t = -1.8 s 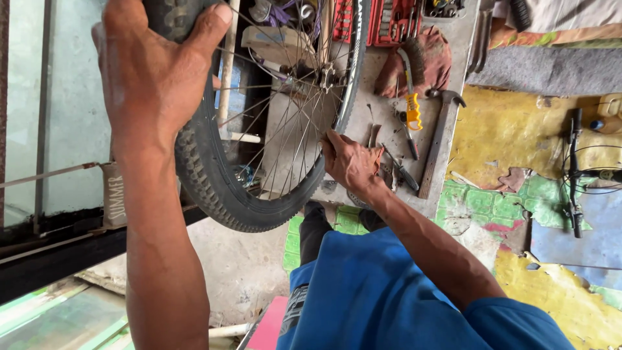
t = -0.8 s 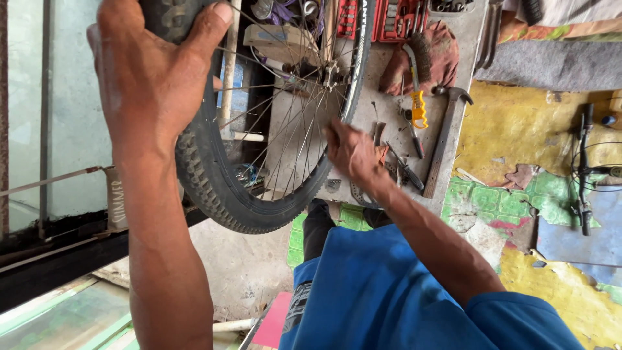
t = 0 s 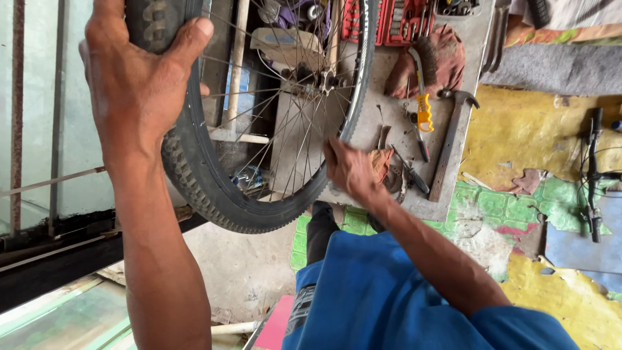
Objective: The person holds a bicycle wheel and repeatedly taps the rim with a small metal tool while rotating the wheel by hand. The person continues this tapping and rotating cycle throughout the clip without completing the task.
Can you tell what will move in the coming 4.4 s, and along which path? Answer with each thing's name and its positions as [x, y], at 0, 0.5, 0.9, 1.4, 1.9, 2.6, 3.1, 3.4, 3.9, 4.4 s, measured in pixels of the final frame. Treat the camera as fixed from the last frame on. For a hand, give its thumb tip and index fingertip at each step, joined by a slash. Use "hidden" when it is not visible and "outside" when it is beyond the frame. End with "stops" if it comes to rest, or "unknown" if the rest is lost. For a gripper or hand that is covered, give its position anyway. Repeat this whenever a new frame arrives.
bicycle wheel with knobby black tire: [272, 83] [267, 81] [263, 81] [268, 80] [271, 83] [271, 83] [277, 96] [291, 98] [304, 78] [304, 91]
left hand: [200, 27]/outside [179, 41]/outside [177, 44]/outside [193, 42]/outside [204, 41]/outside [202, 29]/outside [272, 50]/[208, 9] [314, 50]/outside [349, 67]/outside [304, 51]/outside
right hand: [328, 139]/[327, 142] [324, 136]/[323, 137] [318, 133]/[318, 137] [322, 133]/[321, 137] [327, 140]/[329, 144] [334, 139]/[338, 142] [341, 131]/[346, 139] [350, 140]/[356, 144] [359, 146]/[360, 144] [347, 141]/[346, 141]

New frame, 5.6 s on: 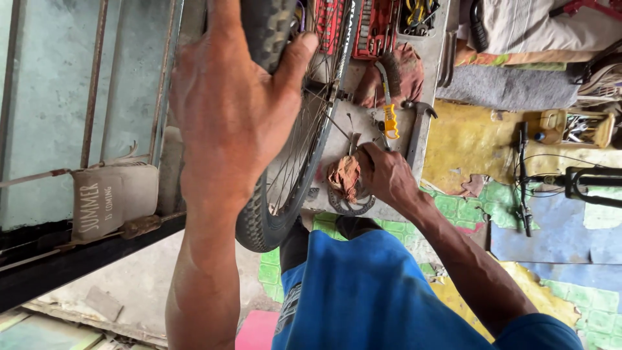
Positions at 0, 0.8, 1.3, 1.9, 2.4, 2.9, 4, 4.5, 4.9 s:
bicycle wheel with knobby black tire: [296, 95] [289, 88] [276, 86] [272, 94] [271, 90] [275, 98] [241, 99] stops
thin metal tool with brown handle: [346, 136] [346, 126] hidden hidden [339, 136] hidden hidden [335, 130] [328, 129]
left hand: [309, 42]/outside [328, 42]/outside [300, 24]/outside [309, 58]/outside [271, 51]/outside [303, 66]/outside [179, 52]/outside [186, 55]/outside [187, 60]/outside
right hand: [358, 153]/[361, 151] [354, 144]/[360, 146] [352, 150]/[361, 145] [347, 147]/[355, 139] [356, 143]/[360, 144] [350, 137]/[358, 136] [315, 142]/[318, 141] [343, 142]/[346, 140] [332, 139]/[338, 138]

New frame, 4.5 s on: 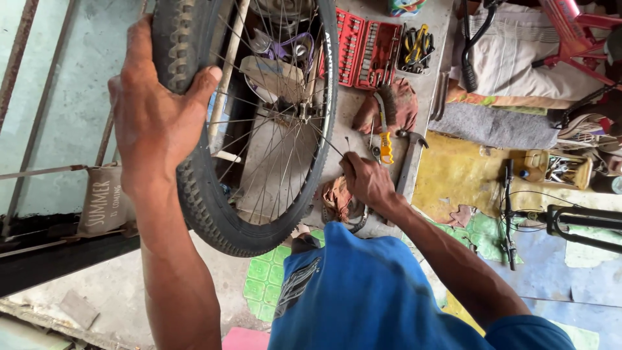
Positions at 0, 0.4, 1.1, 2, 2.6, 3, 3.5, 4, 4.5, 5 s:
thin metal tool with brown handle: [336, 151] [330, 149] [330, 144] [336, 157] [328, 139] [329, 160] [334, 184] [320, 181] [317, 180] [343, 176]
left hand: [218, 75]/[163, 20] [218, 80]/[162, 20] [257, 91]/[194, 31] [261, 83]/[195, 18] [226, 84]/[174, 27] [235, 92]/[175, 30] [242, 86]/[184, 24] [251, 86]/[189, 24] [247, 84]/[186, 23] [203, 93]/[159, 36]
right hand: [343, 163]/[346, 161] [333, 159]/[339, 158] [334, 153]/[336, 150] [341, 161]/[343, 155] [333, 152]/[335, 142] [340, 168]/[340, 166] [333, 167]/[319, 177] [324, 155]/[310, 163] [320, 158]/[306, 166] [343, 166]/[334, 177]

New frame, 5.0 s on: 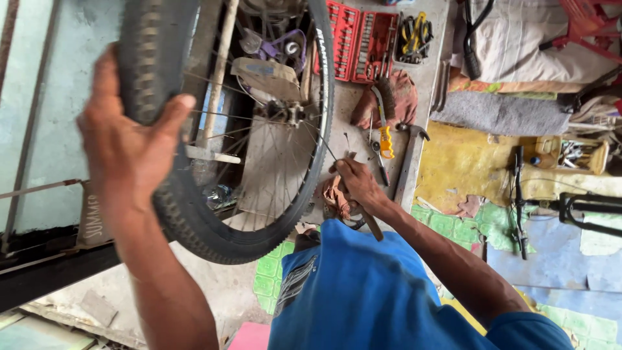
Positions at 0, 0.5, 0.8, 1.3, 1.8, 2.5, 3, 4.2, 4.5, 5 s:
bicycle wheel with knobby black tire: [248, 113] [239, 113] [240, 109] [241, 110] [257, 108] [277, 116] [300, 150] [310, 196] [318, 193] [321, 188]
thin metal tool with brown handle: [342, 173] [315, 148] [316, 161] [320, 154] [326, 154] [327, 176] [323, 196] hidden hidden hidden
left hand: [186, 101]/[135, 45] [168, 100]/[122, 49] [170, 99]/[118, 44] [172, 107]/[119, 49] [176, 148]/[126, 81] [171, 146]/[126, 153] [199, 189]/[147, 184] [202, 237]/[161, 231] [224, 225]/[175, 226] [227, 220]/[179, 212]
right hand: [341, 163]/[333, 175] [318, 153]/[312, 164] [317, 156]/[312, 164] [330, 156]/[328, 169] [338, 153]/[338, 167] [335, 190]/[331, 190] [345, 202]/[346, 191] [391, 233]/[396, 230] [400, 225]/[392, 223] [374, 220]/[374, 215]

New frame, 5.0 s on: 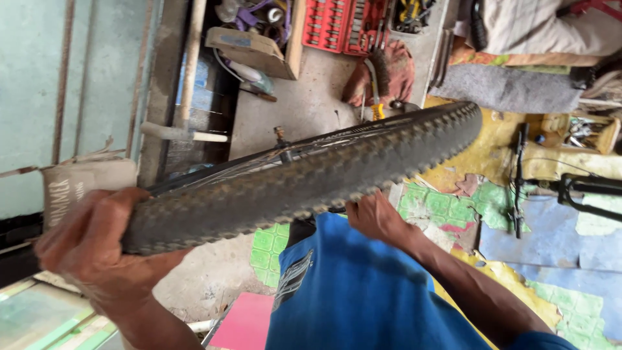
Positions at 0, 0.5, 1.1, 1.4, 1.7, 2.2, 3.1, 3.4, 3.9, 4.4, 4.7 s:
bicycle wheel with knobby black tire: [299, 177] [283, 132] [287, 126] [285, 126] [283, 122] [284, 122] [270, 103] [269, 97] [261, 98] [254, 98] [249, 93]
thin metal tool with brown handle: hidden [344, 185] [340, 170] [338, 162] [333, 164] [333, 164] [324, 160] [324, 157] [319, 158] [311, 146] [308, 144]
left hand: [194, 213]/[141, 205] [186, 173]/[115, 156] [198, 163]/[125, 154] [198, 165]/[125, 154] [196, 160]/[123, 151] [199, 158]/[126, 146] [178, 126]/[115, 128] [165, 121]/[112, 123] [158, 120]/[108, 122] [148, 98]/[101, 86] [142, 96]/[96, 89]
right hand: [364, 204]/[364, 199] [367, 198]/[370, 187] [339, 183]/[342, 177] [341, 178]/[345, 177] [338, 179]/[343, 181] [339, 178]/[343, 174] [335, 170]/[337, 170] [331, 169]/[336, 166] [329, 171]/[333, 163] [321, 163]/[323, 159] [315, 159]/[319, 156]

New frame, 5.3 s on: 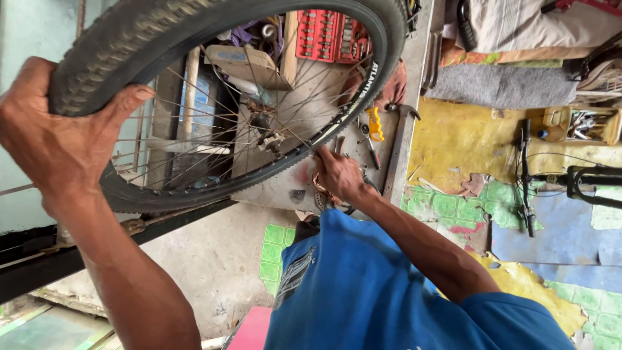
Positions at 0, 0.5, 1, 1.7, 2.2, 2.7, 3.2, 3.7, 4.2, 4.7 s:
bicycle wheel with knobby black tire: [237, 99] [236, 98] [241, 99] [262, 110] [267, 112] [264, 112] [258, 109] [248, 107] stops
thin metal tool with brown handle: [309, 147] [316, 150] [314, 146] [315, 159] [317, 159] [326, 164] [331, 157] [332, 154] [314, 160] [317, 151]
left hand: [130, 107]/[90, 98] [133, 112]/[88, 106] [138, 119]/[92, 116] [170, 164]/[115, 161] [188, 171]/[122, 163] [181, 165]/[120, 166] [172, 155]/[113, 167] [150, 139]/[105, 143] [149, 119]/[106, 123] [156, 136]/[114, 140]
right hand: [315, 158]/[319, 156] [322, 156]/[324, 156] [324, 162]/[331, 158] [329, 174]/[334, 160] [330, 182]/[335, 163] [336, 178]/[340, 159] [342, 173]/[347, 158] [338, 165]/[342, 158] [327, 175]/[329, 172] [325, 163]/[329, 165]

